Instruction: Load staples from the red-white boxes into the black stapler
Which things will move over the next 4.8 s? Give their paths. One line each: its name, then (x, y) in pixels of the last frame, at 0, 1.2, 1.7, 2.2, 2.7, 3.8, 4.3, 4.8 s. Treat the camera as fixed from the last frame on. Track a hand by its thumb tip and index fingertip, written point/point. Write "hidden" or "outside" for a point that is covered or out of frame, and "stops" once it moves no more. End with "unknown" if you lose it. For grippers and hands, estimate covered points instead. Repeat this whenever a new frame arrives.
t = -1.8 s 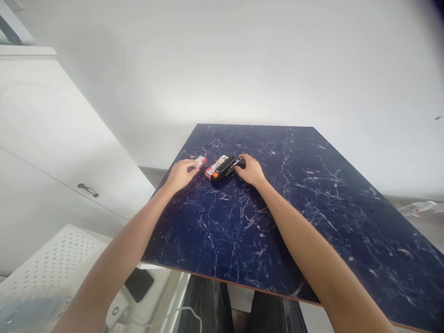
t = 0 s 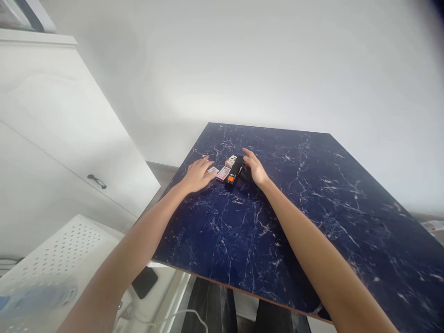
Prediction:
black stapler with orange button: (234, 172) (268, 207) (306, 227) (307, 210) (288, 205) (324, 217) stops
red-white staple box: (212, 170) (248, 201) (241, 197) (243, 198) (236, 186) (258, 191) (260, 202) (267, 196)
red-white staple box: (223, 173) hidden (276, 221) (272, 198) (268, 191) stops
red-white staple box: hidden (240, 186) (259, 189) (255, 186) stops
small white printed box: (231, 161) (260, 186) (291, 201) (290, 194) (283, 187) stops
left hand: (216, 173)/(215, 164) (242, 208)/(259, 192) (246, 205)/(257, 198) (249, 207)/(257, 190) (241, 194)/(245, 182) (263, 188)/(262, 184) (271, 201)/(273, 196) (264, 194)/(264, 188)
right hand: (244, 158)/(241, 148) (272, 188)/(264, 191) (304, 236)/(297, 213) (300, 215)/(303, 200) (287, 215)/(287, 195) (302, 209)/(290, 208) (283, 219)/(279, 215) (323, 198)/(312, 202)

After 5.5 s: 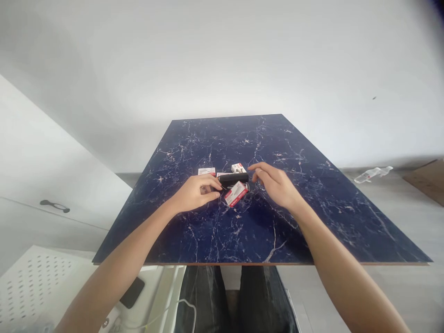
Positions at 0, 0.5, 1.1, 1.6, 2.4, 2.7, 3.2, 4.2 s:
strip of silver staples: hidden (253, 177) (255, 172) (252, 186) (253, 185) (254, 186) hidden hidden
left hand: (221, 194)/(223, 192) (215, 187)/(218, 177) (215, 186)/(219, 180) (215, 186)/(219, 180) (215, 187)/(218, 179) (215, 190)/(217, 178) (214, 190)/(217, 179) (215, 190)/(217, 172)
right hand: (256, 172)/(246, 175) (262, 183)/(254, 170) (257, 173)/(257, 173) (264, 183)/(256, 188) (256, 185)/(252, 184) (263, 189)/(259, 179) (258, 185)/(254, 185) (255, 192)/(258, 174)

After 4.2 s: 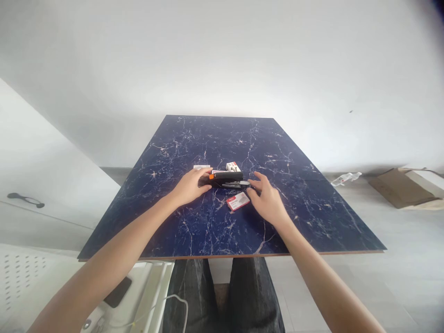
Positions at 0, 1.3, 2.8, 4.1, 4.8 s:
black stapler with orange button: (227, 178) (236, 185) (236, 185) (236, 185) (263, 179)
red-white staple box: (238, 201) (267, 210) (223, 191) (223, 195) (253, 185)
small white printed box: (233, 167) (233, 167) (229, 163) (220, 178) (251, 171)
left hand: (210, 187)/(213, 169) (207, 180)/(217, 166) (224, 206)/(223, 169) (226, 221)/(226, 237) (253, 201)/(249, 167)
right hand: (249, 189)/(252, 172) (264, 221)/(262, 194) (231, 160)/(226, 149) (234, 286)/(224, 277) (266, 186)/(260, 179)

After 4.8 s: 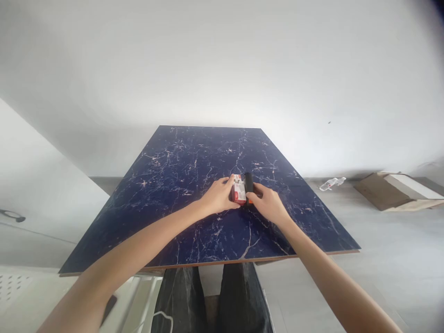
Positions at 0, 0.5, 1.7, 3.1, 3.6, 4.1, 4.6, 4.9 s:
black stapler with orange button: (249, 186) (293, 169) (293, 170) (293, 170) (293, 170) (293, 170) (270, 166) (259, 165)
red-white staple box: (239, 192) (283, 173) (283, 174) (283, 174) (283, 174) (283, 174) (262, 172) (253, 172)
small white printed box: (237, 179) (276, 164) (275, 165) (275, 165) (275, 165) (275, 165) (255, 164) (246, 163)
left hand: (239, 208)/(236, 175) (284, 181)/(273, 158) (212, 183)/(216, 181) (212, 183)/(215, 182) (213, 182)/(213, 183) (211, 187)/(214, 182) (177, 170)/(180, 166) (179, 172)/(182, 168)
right hand: (250, 193)/(246, 187) (306, 169)/(309, 163) (216, 183)/(208, 177) (216, 184)/(209, 178) (226, 167)/(226, 175) (215, 180)/(218, 189) unknown

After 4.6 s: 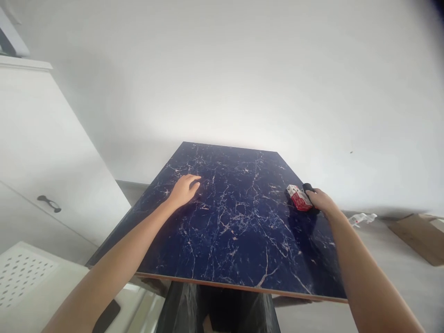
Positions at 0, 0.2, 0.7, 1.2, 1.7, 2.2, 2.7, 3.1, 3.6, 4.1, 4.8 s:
black stapler with orange button: (289, 190) (278, 187) (204, 179) (203, 184) stops
red-white staple box: (281, 195) (271, 193) (195, 182) (176, 178) hidden hidden hidden hidden (189, 169) (159, 178) (159, 178)
small white printed box: (273, 186) (264, 184) (196, 175) stops
left hand: (199, 183)/(202, 179) (201, 185)/(203, 181) (198, 186)/(195, 178) (175, 178)/(175, 176) (188, 182)/(188, 176) (194, 186)/(195, 189) (187, 183)/(187, 183) (185, 185)/(182, 183) (185, 173)/(189, 164) (190, 189)/(189, 188) (189, 194)/(191, 192)

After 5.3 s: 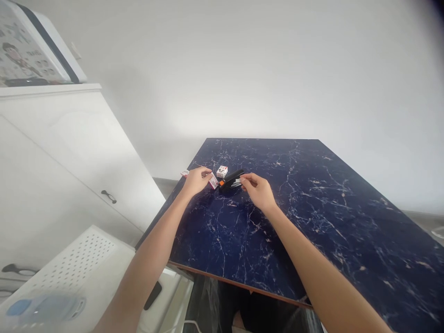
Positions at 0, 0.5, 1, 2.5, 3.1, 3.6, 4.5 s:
red-white staple box: (185, 173) (186, 170) (231, 181) (242, 177) (197, 173) hidden hidden
left hand: (212, 174)/(214, 173) (188, 169)/(187, 168) (233, 183)/(236, 175) (235, 182)/(237, 172) (197, 175)/(196, 170) (217, 183)/(214, 171) (208, 181)/(210, 177)
right hand: (242, 179)/(239, 179) (240, 181)/(238, 181) (242, 177)/(240, 173) (250, 169)/(242, 167) (248, 185)/(252, 173) (247, 182)/(253, 167) (244, 186)/(245, 172)

